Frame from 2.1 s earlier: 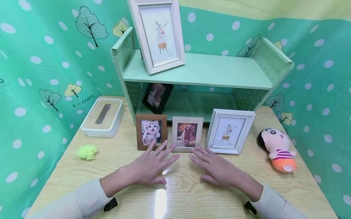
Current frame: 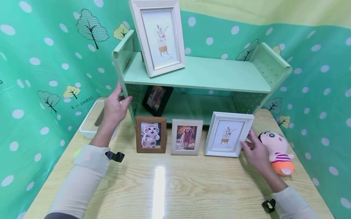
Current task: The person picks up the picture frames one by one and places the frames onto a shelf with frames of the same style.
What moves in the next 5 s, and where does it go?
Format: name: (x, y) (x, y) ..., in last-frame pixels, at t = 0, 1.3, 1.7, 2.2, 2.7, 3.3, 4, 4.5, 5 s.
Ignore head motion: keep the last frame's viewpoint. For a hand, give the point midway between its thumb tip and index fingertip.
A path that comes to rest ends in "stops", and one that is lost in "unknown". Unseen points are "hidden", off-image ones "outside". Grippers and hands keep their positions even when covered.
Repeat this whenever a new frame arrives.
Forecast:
large white frame with plant print: (228, 134) (228, 133) (232, 128) (237, 125) (240, 116) (252, 100) (268, 68) (259, 50) (248, 45)
right hand: (245, 133) (247, 133) (252, 129) (258, 127) (264, 119) (279, 102) (299, 72) (290, 51) (275, 44)

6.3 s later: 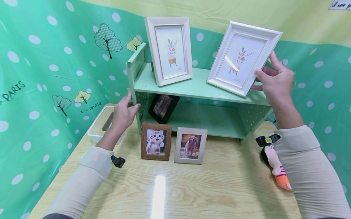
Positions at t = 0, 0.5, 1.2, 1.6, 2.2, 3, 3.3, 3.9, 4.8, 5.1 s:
right hand: (263, 58) (263, 58) (266, 68) (267, 89) (243, 116) (211, 136) (206, 140) (203, 144) (204, 143) (205, 142)

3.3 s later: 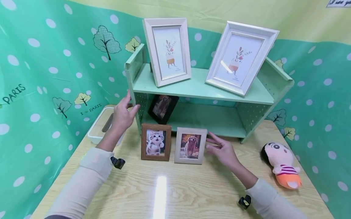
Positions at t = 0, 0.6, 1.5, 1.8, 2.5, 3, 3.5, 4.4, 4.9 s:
small beige frame with dog photo: (190, 145) (190, 145) (191, 144) (192, 144) (195, 137) (194, 132) (196, 127) (194, 119) (193, 116)
right hand: (206, 139) (203, 143) (204, 143) (205, 142) (209, 136) (209, 131) (210, 128) (207, 121) (205, 118)

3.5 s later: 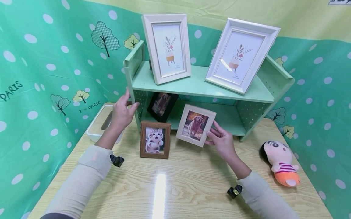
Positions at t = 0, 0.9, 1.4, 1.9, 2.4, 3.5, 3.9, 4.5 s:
small beige frame with dog photo: (195, 125) (194, 117) (192, 115) (192, 112) (192, 110) stops
right hand: (209, 126) (206, 119) (204, 117) (203, 114) (202, 112) (200, 111) (200, 112) (200, 118)

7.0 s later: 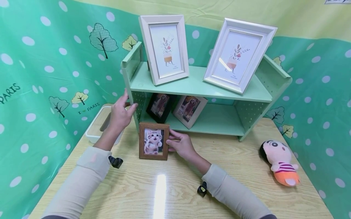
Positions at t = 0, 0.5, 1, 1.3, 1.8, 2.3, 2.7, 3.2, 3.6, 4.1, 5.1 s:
small brown frame with cat photo: (154, 142) (154, 142) (158, 141) (161, 139) (167, 139) (173, 139) (179, 139) (188, 139) (196, 138) (202, 134) (215, 125)
right hand: (165, 135) (165, 135) (169, 134) (173, 133) (180, 133) (187, 134) (193, 133) (202, 135) (211, 134) (218, 131) (231, 125)

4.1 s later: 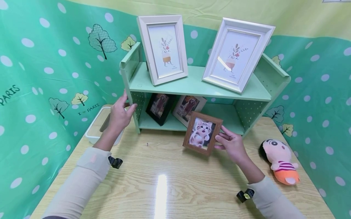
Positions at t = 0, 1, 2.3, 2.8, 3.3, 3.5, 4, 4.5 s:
small brown frame with cat photo: (202, 134) (214, 125) (218, 117) (218, 116) (218, 113) (217, 112) (215, 111) (214, 110)
right hand: (218, 130) (230, 124) (232, 117) (232, 115) (231, 114) (230, 113) (228, 111) (228, 111)

